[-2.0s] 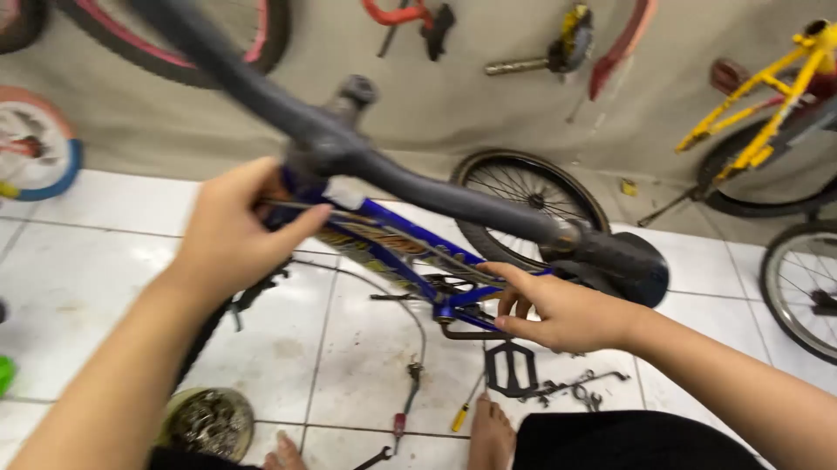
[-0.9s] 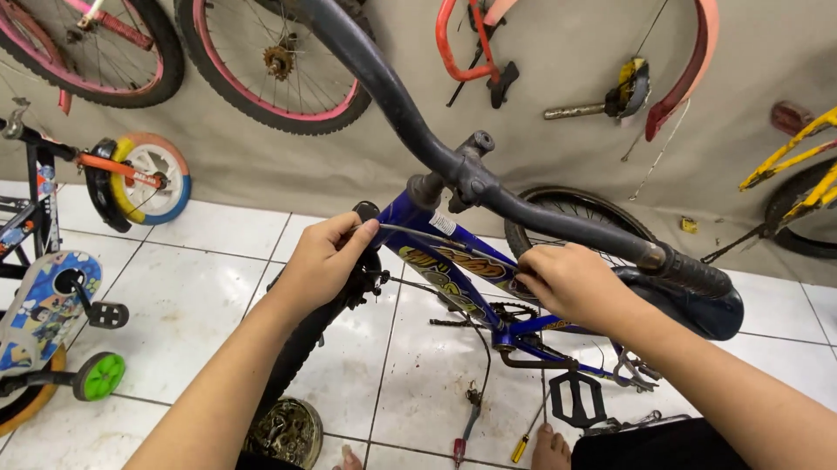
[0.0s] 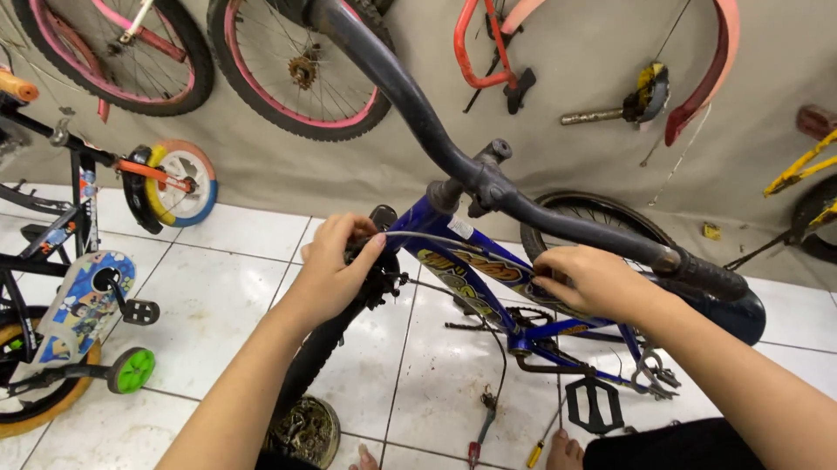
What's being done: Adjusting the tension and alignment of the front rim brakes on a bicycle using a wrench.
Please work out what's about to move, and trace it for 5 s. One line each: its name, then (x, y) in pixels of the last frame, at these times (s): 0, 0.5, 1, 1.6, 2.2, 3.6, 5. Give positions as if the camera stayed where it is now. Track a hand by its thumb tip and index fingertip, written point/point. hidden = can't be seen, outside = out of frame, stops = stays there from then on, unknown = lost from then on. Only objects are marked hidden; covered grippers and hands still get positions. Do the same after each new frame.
left hand: (382, 237)/(374, 236) (320, 297)/(323, 278) (332, 291)/(326, 277) (318, 284)/(329, 270) (323, 274)/(329, 268) (324, 269)/(327, 290) (323, 269)/(324, 289)
right hand: (541, 278)/(535, 271) (541, 308)/(551, 300) (406, 411)/(416, 419) (393, 301)/(390, 302) (391, 302)/(388, 305) (387, 298)/(388, 311) (385, 308)/(388, 326)

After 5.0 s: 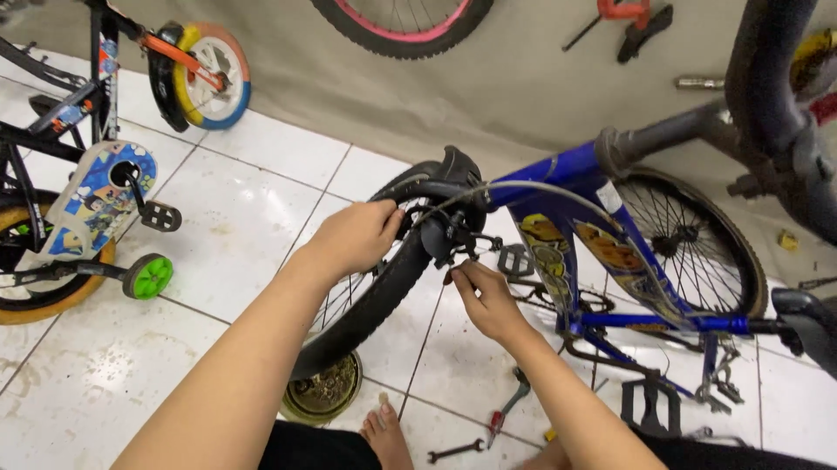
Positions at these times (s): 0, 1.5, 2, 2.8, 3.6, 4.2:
small open-end wrench: (455, 452) (466, 343) (466, 297) (438, 294) (437, 301) (443, 295)
left hand: (396, 211)/(389, 233) (380, 221)/(385, 212) (391, 239)/(397, 217) (412, 280)/(402, 236) (407, 282)/(392, 237) (409, 280)/(391, 238)
right hand: (455, 268)/(454, 288) (468, 326)/(472, 330) (475, 281)/(475, 279) (437, 287)/(439, 286) (443, 284)/(443, 292) (448, 279)/(451, 283)

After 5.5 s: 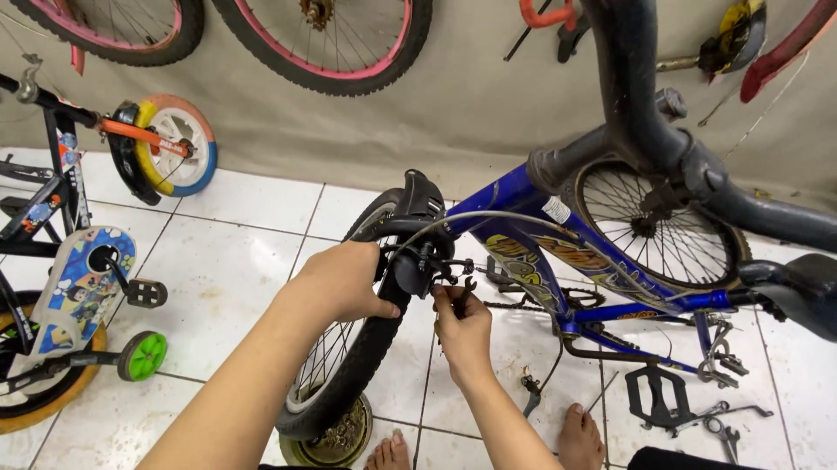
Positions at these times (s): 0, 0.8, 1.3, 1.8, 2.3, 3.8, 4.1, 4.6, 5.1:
left hand: (392, 316)/(371, 275) (392, 315)/(370, 275) (392, 315)/(371, 277) (392, 316)/(370, 276) (393, 316)/(370, 274) (368, 266)/(370, 265) (370, 268)/(371, 266) (435, 400)/(412, 405) (424, 323)/(409, 305)

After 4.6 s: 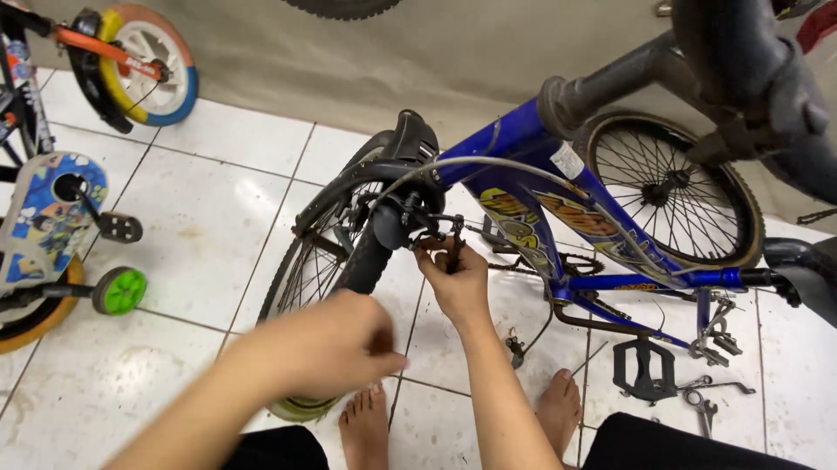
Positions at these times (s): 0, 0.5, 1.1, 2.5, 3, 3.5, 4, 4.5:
small open-end wrench: (452, 256) (446, 258) (453, 259) (459, 263) (454, 334) (443, 380) (444, 391) (444, 391)
left hand: (405, 363)/(381, 366) (404, 280)/(390, 261) (417, 258)/(408, 244) (420, 253)/(409, 246) (411, 253)/(416, 241) (410, 251)/(411, 241) (413, 246)/(412, 236) (410, 230)/(414, 225)
right hand: (420, 251)/(421, 249) (413, 257)/(415, 248) (424, 254)/(427, 244) (435, 248)/(431, 257) (437, 328)/(440, 330) (423, 362)/(440, 355) (452, 242)/(440, 241) (404, 257)/(399, 257)

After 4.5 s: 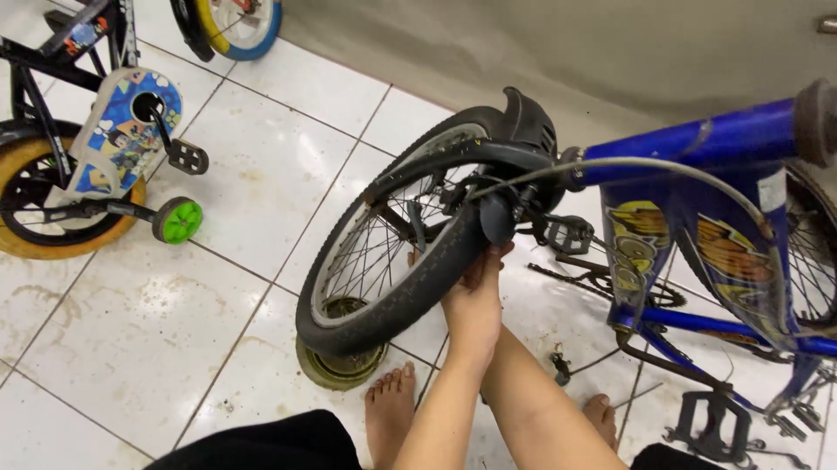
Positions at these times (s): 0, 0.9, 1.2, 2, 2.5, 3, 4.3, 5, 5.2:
left hand: (489, 224)/(491, 219) (497, 239)/(489, 227) (493, 246)/(485, 233) (495, 247)/(485, 232) (494, 249)/(485, 235) (478, 247)/(466, 234) outside/(571, 446) outside/(606, 464) outside/(630, 468)
right hand: (454, 245)/(448, 244) (511, 243)/(510, 234) (513, 268)/(501, 251) (494, 252)/(494, 243) (491, 251)/(491, 245) (502, 256)/(499, 250) outside outside outside

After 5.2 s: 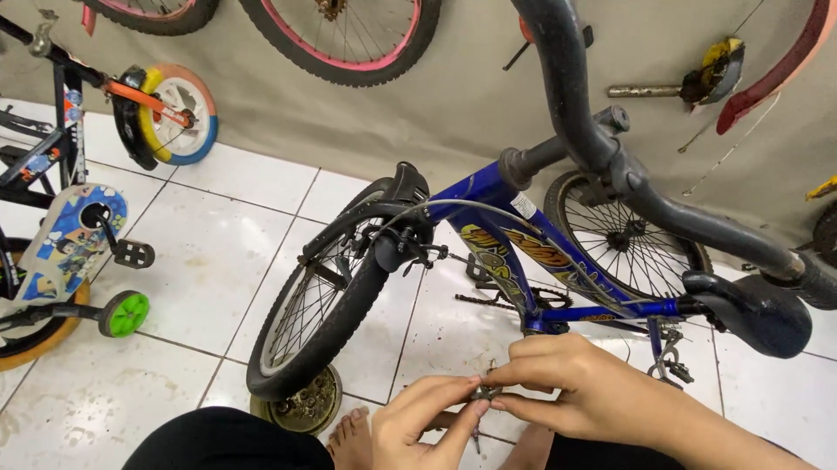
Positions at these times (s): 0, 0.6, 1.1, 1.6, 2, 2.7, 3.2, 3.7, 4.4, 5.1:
gray brake pad: (481, 393) (458, 388) (459, 391) (466, 397) (468, 397) (474, 405) (480, 408) (463, 394) (469, 394) (456, 377)
small metal nut: (493, 392) (512, 378) (495, 373) (499, 389) (490, 396) (485, 402) (492, 408) (481, 395) (486, 399) (469, 383)
left hand: (486, 400)/(484, 382) (455, 398)/(446, 374) (459, 398)/(448, 376) (467, 403)/(458, 378) (467, 404)/(455, 377) (477, 409)/(477, 387) (484, 409)/(480, 393) (465, 398)/(460, 376) (467, 398)/(463, 372) (453, 383)/(446, 365)
right hand: (494, 407)/(472, 390) (508, 392)/(507, 367) (494, 385)/(476, 373) (499, 394)/(480, 385) (493, 401)/(476, 388) (491, 400)/(491, 399) (500, 412)/(508, 422) (485, 407)/(486, 394) (488, 411)/(483, 390) (467, 387)/(452, 371)

